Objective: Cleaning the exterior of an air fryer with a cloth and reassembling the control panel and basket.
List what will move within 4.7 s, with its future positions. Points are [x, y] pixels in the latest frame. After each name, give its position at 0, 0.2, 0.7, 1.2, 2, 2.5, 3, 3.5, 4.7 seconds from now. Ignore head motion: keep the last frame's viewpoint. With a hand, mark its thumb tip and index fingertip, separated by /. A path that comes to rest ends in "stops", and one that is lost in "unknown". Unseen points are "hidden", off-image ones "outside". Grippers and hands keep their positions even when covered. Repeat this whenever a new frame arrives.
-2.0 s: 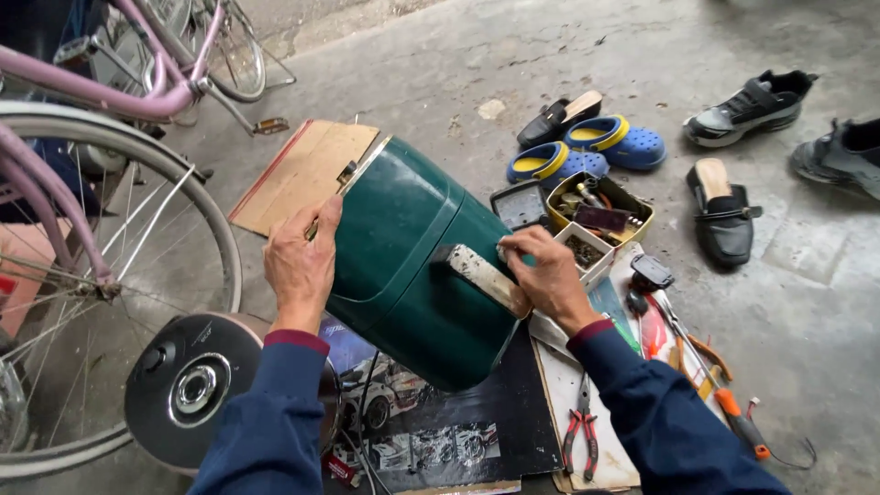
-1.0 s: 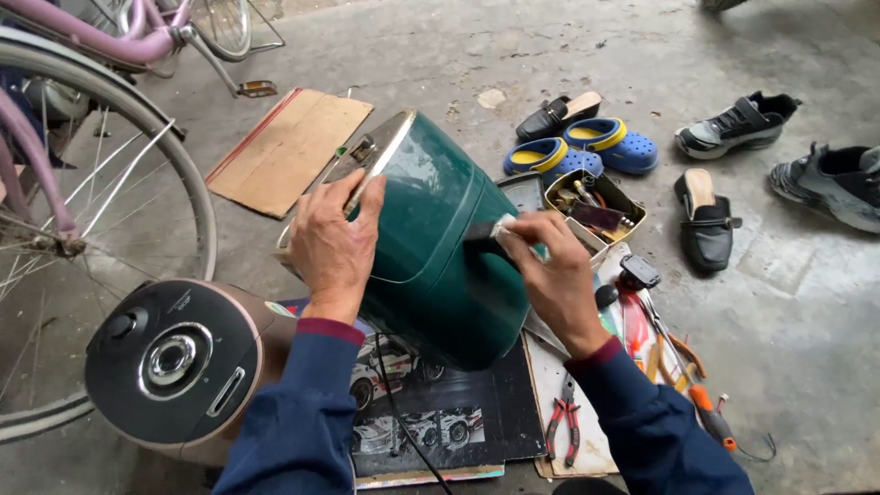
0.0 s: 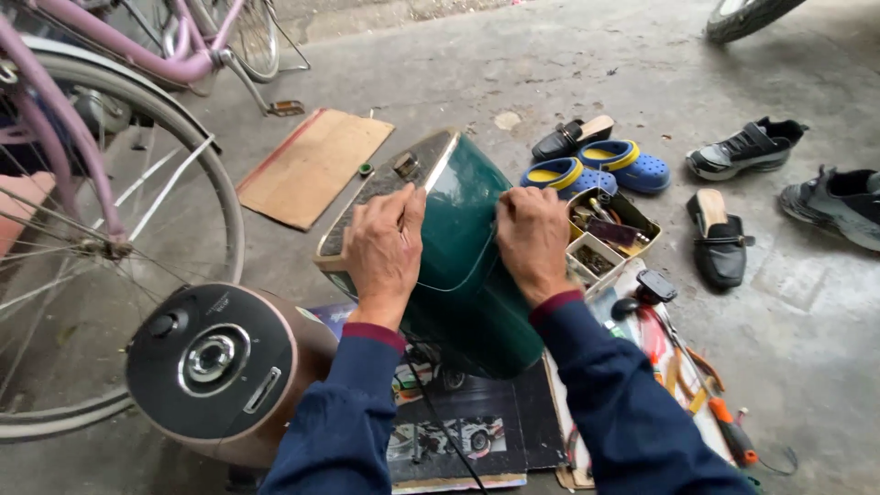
dark green air fryer: [440, 250] [441, 249] [437, 252] [436, 255] [441, 254] [445, 255] [439, 259] [449, 270] [444, 302]
small white cloth: [487, 228] [474, 230] [474, 213] [467, 233] [456, 208] [449, 192] [470, 214] [490, 236] [472, 389]
left hand: [424, 194]/[414, 190] [414, 194]/[410, 188] [408, 197]/[410, 187] [418, 201]/[418, 189] [412, 201]/[418, 188] [418, 202]/[424, 188] [406, 199]/[422, 183] [450, 240]/[434, 205] [444, 331]/[426, 300]
right hand: [499, 208]/[499, 209] [472, 250]/[460, 241] [477, 224]/[465, 230] [469, 241]/[454, 243] [470, 204]/[455, 209] [460, 191]/[443, 192] [450, 177]/[437, 177] [491, 239]/[484, 238] [486, 388]/[487, 376]

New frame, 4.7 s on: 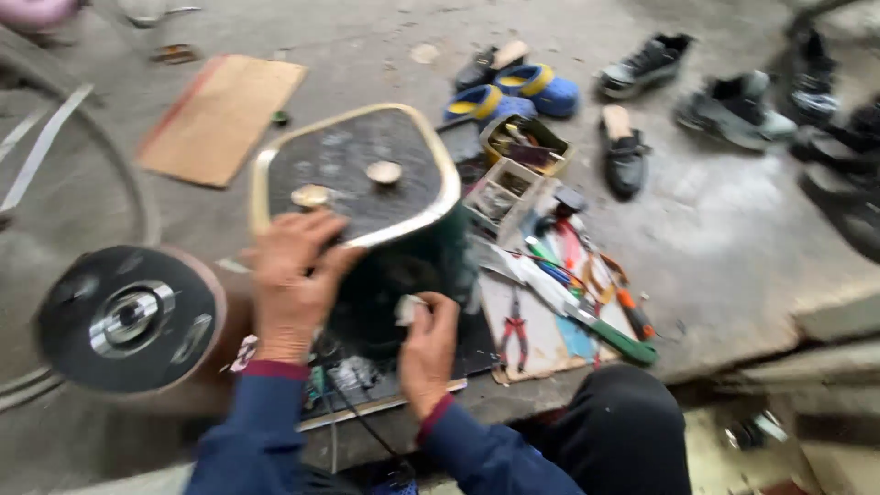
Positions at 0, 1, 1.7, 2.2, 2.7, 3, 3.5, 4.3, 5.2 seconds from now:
dark green air fryer: [371, 231] [405, 245] stops
small white cloth: [407, 309] hidden hidden [293, 316] [284, 195] [364, 155] [448, 182] [318, 317] [378, 257]
left hand: [367, 247]/[347, 220] [308, 318]/[288, 294] [299, 330]/[288, 297] [285, 329]/[283, 295] [312, 317]/[288, 282] [311, 314]/[292, 280] [315, 312]/[292, 278] [314, 306]/[287, 277] [305, 315]/[280, 286]
right hand: [419, 306]/[420, 297] [456, 271]/[438, 263] [291, 294]/[287, 298] [304, 324]/[306, 320] [295, 199]/[296, 203] [370, 154]/[366, 153] [456, 190]/[453, 186] [339, 326]/[323, 332] [398, 275]/[378, 268]

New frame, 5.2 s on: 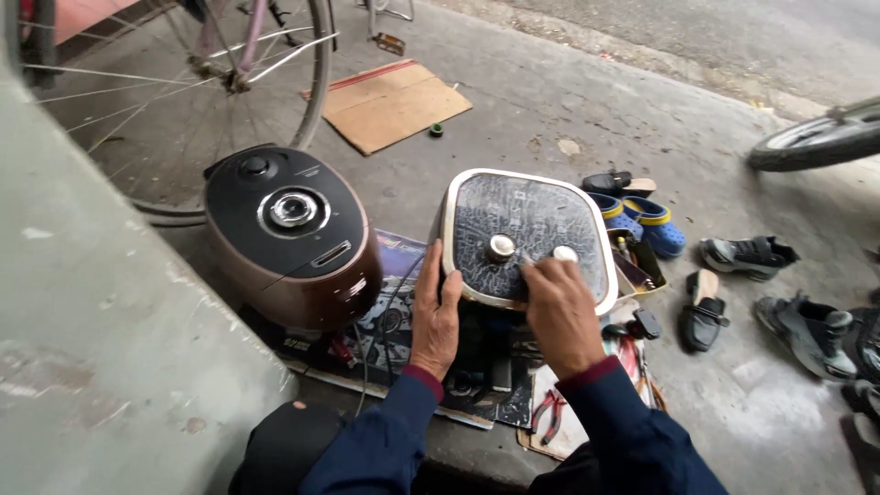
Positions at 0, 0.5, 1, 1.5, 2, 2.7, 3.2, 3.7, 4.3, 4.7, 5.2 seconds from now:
small white cloth: [527, 261] [517, 265] [507, 269] [496, 274] hidden hidden [652, 411] [556, 368] [506, 330] [513, 329] [492, 317]
left hand: [458, 272]/[440, 240] [456, 277]/[441, 243] [456, 273]/[445, 238] [468, 276]/[447, 242] [478, 284]/[449, 248] [470, 327]/[448, 297] [609, 462]/[606, 421] [577, 412]/[554, 343] [481, 329]/[482, 317] [495, 339]/[504, 324] [469, 321]/[473, 314]
right hand: [534, 284]/[521, 270] [585, 202]/[582, 200] [470, 171]/[464, 175] [498, 293]/[497, 297] [603, 227]/[607, 228] [480, 193]/[479, 198] [686, 411]/[667, 399] [586, 366]/[577, 348] [545, 337]/[536, 332] [511, 360]/[516, 344] [502, 376]/[495, 358]

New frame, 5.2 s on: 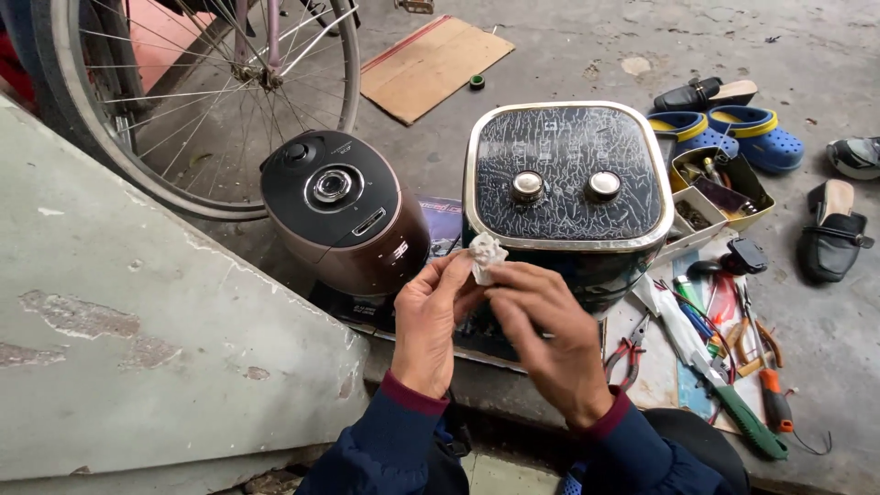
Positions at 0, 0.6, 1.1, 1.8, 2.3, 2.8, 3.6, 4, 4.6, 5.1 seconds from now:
small white cloth: [485, 256] [512, 266] [666, 208] [632, 151] [526, 115] hidden hidden [512, 152] [583, 175] [654, 198]
left hand: [464, 263]/[473, 257] [510, 293]/[509, 286] [448, 215]/[455, 209] [489, 183]/[462, 170] [487, 187]/[463, 171] [485, 186]/[461, 170] [487, 188]/[465, 170] [492, 189]/[467, 169] [469, 217]/[471, 192] [493, 222]/[465, 197]
right hand: [497, 311]/[488, 294] [535, 282]/[515, 273] [650, 224]/[655, 213] [633, 147]/[639, 148] [530, 113]/[533, 115] [503, 127]/[507, 132] [551, 143]/[547, 146] [521, 152]/[521, 154] [489, 221]/[496, 220] [656, 206]/[657, 206]

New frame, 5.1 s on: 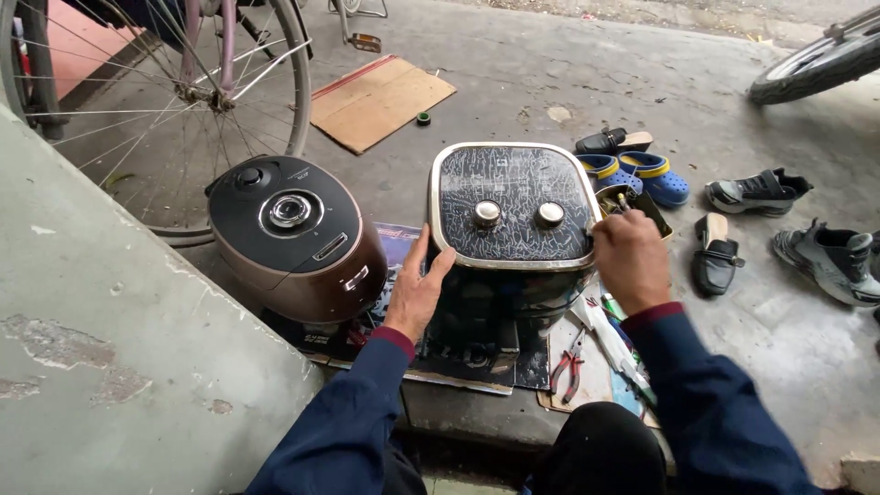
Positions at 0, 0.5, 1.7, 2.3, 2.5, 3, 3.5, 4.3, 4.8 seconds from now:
small white cloth: [593, 230] [503, 219] [476, 195] [494, 206] [489, 206] [476, 210] [492, 209] [564, 193] [531, 201]
left hand: [459, 249]/[428, 225] [464, 245]/[424, 222] [463, 248]/[427, 223] [502, 221]/[478, 205] [503, 224]/[480, 208] [496, 222]/[480, 209] [500, 222]/[481, 209] [502, 225]/[477, 195] [543, 217]/[524, 204]
right hand: [594, 237]/[595, 237] [508, 217]/[507, 217] [483, 190]/[476, 193] [497, 206]/[496, 207] [494, 200]/[497, 197] [484, 213]/[483, 213] [503, 208]/[500, 211] [568, 196]/[566, 186] [539, 204]/[532, 202]

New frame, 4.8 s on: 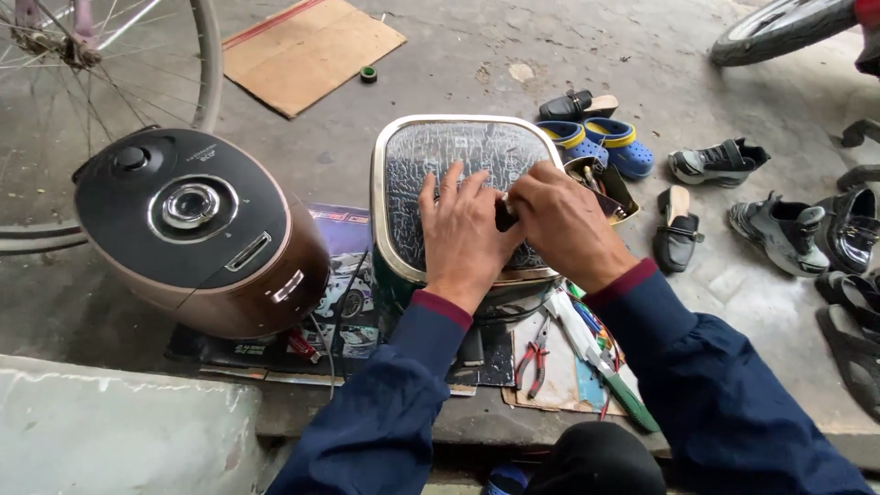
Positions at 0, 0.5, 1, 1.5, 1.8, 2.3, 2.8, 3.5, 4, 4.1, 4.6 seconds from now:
small white cloth: [507, 201] [510, 200] [532, 213] [510, 205] [519, 206] [534, 206] [548, 207] [505, 254] [486, 227] [482, 222] [465, 198]
left hand: [522, 220]/[499, 203] [524, 220]/[503, 201] [530, 214]/[504, 203] [523, 214]/[508, 203] [524, 222]/[505, 201] [426, 217]/[385, 186] [449, 230]/[376, 194] [442, 237]/[371, 200] stops
right hand: [518, 205]/[508, 202] [511, 207]/[518, 200] [527, 204]/[535, 204] [514, 210]/[520, 212] [522, 191]/[530, 196] [562, 235]/[555, 223] [550, 215]/[550, 202] [519, 263]/[504, 261] [501, 181]/[507, 184] [497, 199]/[499, 206] [474, 199]/[474, 204]

